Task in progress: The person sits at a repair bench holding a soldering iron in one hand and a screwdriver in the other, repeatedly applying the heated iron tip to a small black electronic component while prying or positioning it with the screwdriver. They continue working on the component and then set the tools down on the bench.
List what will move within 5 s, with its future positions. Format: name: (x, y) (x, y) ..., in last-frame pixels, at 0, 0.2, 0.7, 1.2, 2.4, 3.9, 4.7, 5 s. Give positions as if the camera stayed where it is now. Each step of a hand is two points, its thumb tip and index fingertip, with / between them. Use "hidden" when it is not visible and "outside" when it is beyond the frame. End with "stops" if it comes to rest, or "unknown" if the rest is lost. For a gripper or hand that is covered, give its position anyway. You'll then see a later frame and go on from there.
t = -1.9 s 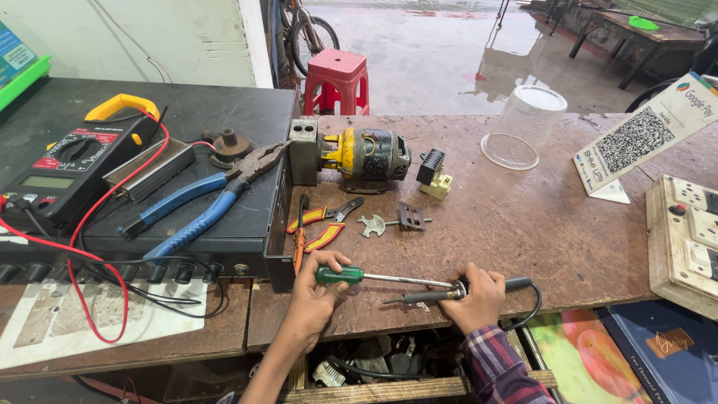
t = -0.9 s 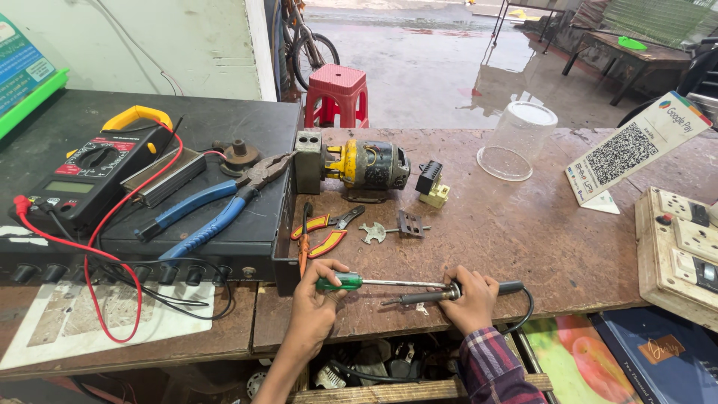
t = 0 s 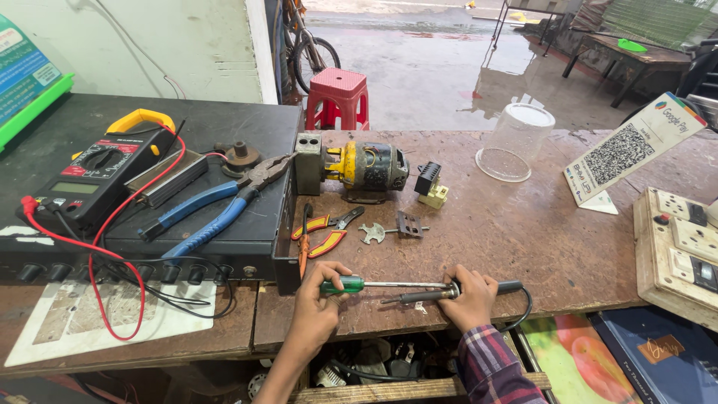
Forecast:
soldering iron with black cord: (453, 292) (459, 291) (461, 296) (464, 298) (464, 297) (466, 291) (470, 292) (472, 291)
left hand: (348, 295)/(339, 287) (359, 296)/(350, 282) (359, 299)/(350, 289) (357, 290)/(348, 287) (351, 280)/(349, 279) (355, 269)/(346, 260) (354, 274)/(339, 271) (354, 275)/(340, 290)
right hand: (437, 292)/(449, 284) (440, 289)/(455, 284) (446, 293)/(457, 289) (448, 295)/(460, 291) (441, 291)/(460, 292) (449, 290)/(462, 284) stops

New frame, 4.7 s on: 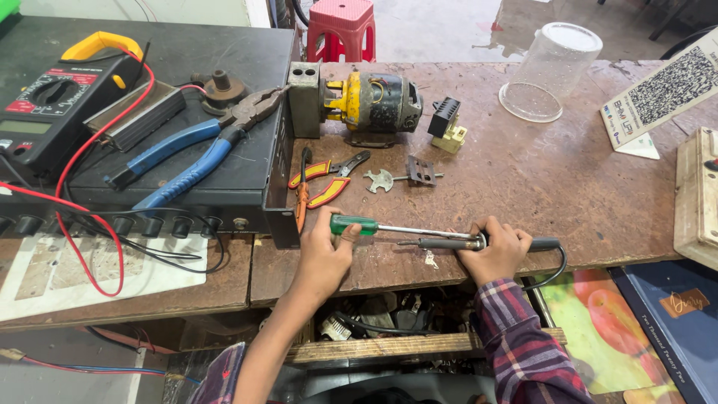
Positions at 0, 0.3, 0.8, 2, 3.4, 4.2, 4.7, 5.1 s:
green-handled screwdriver: (392, 228) (393, 231) (392, 235) (389, 234) (389, 230) (375, 220) (390, 219) (388, 220)
left hand: (359, 224)/(344, 221) (359, 226)/(345, 241) (357, 227)/(351, 216) (356, 228)/(352, 225) (355, 223)/(350, 227) (345, 222)/(337, 214) (364, 243)/(376, 210) (458, 239)/(453, 229)
right hand: (460, 239)/(476, 235) (457, 237)/(477, 236) (453, 235)/(475, 235) (456, 238)/(472, 233) (456, 240)/(470, 234) (445, 232)/(470, 234) (441, 232)/(464, 232) (461, 229)/(465, 227)

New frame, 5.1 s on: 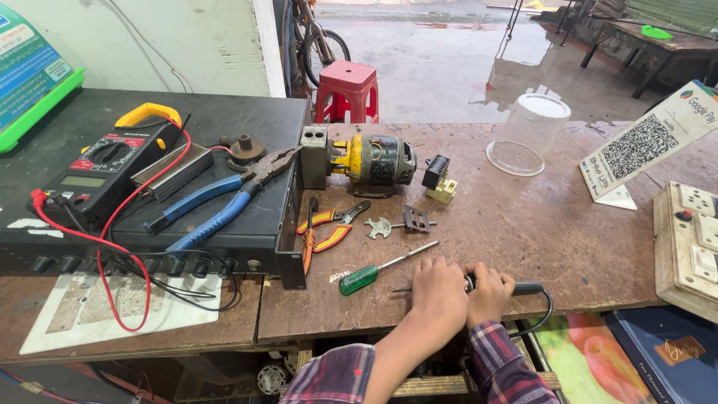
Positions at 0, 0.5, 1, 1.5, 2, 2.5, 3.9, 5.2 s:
left hand: (458, 285)/(453, 275) (458, 280)/(453, 276) (438, 264)/(425, 267) (372, 253)/(373, 244) (399, 308)/(417, 284) (389, 292)/(403, 271) (355, 290)/(348, 269) (333, 282)/(343, 255)
right hand: (461, 275)/(465, 273) (462, 276)/(465, 272) (445, 282)/(464, 278) (444, 278)/(464, 278) (445, 280)/(462, 275) (444, 287)/(459, 266) (445, 286)/(449, 264) (449, 287)/(455, 271)

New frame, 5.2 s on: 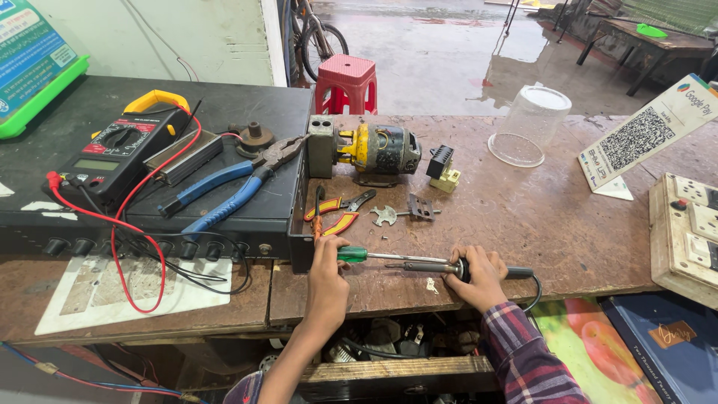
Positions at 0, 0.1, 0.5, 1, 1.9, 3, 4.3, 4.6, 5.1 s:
green-handled screwdriver: (383, 256) (383, 256) (387, 259) (386, 261) (388, 263) (386, 266) (397, 268) stops
left hand: (335, 272)/(346, 245) (334, 273)/(347, 245) (333, 279)/(354, 250) (328, 275)/(345, 264) (359, 277)/(351, 271) (338, 283)/(352, 259) (363, 275)/(365, 259) (367, 273)/(365, 260) (348, 280)/(366, 259)

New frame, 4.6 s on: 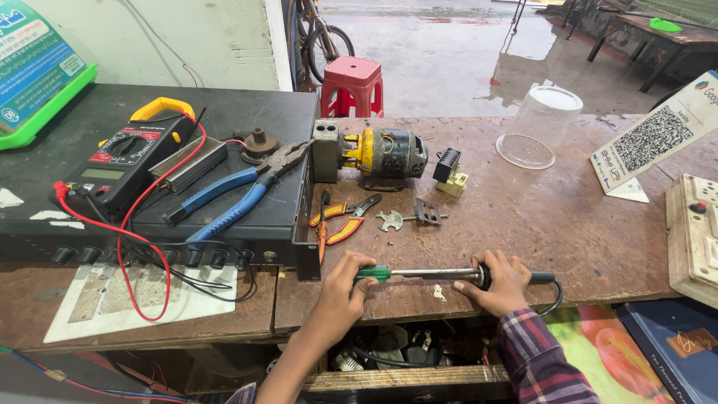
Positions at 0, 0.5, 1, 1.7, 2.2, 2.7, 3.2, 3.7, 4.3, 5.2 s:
left hand: (374, 277)/(371, 264) (355, 284)/(373, 263) (352, 286)/(369, 261) (345, 283)/(359, 261) (344, 284)/(360, 259) (344, 281)/(359, 259) (346, 280)/(359, 257) (349, 283)/(361, 259) (350, 280)/(365, 250) (350, 284)/(368, 257)
right hand: (455, 286)/(475, 270) (463, 273)/(471, 268) (459, 273)/(469, 268) (456, 270)/(465, 265) (454, 270)/(463, 266) (454, 271)/(464, 267) (457, 271)/(466, 267) stops

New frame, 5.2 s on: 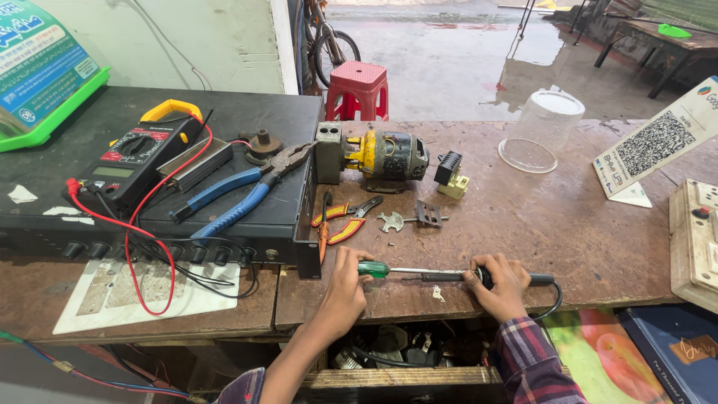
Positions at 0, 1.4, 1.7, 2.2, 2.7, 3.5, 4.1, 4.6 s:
soldering iron with black cord: (481, 277) (486, 293) (486, 295) (487, 296) (487, 296) (493, 295) (488, 296) (486, 296)
left hand: (352, 285)/(370, 258) (374, 284)/(370, 266) (377, 286)/(368, 270) (374, 285)/(362, 262) (371, 273)/(359, 257) (376, 266)/(363, 247) (375, 262)/(366, 265) (369, 257)/(363, 254)
right hand: (464, 275)/(473, 269) (472, 289)/(480, 285) (474, 289)/(480, 286) (475, 289)/(480, 286) (475, 290)/(479, 287) (481, 289)/(487, 287) (476, 294)/(483, 287) (474, 291)/(480, 289)

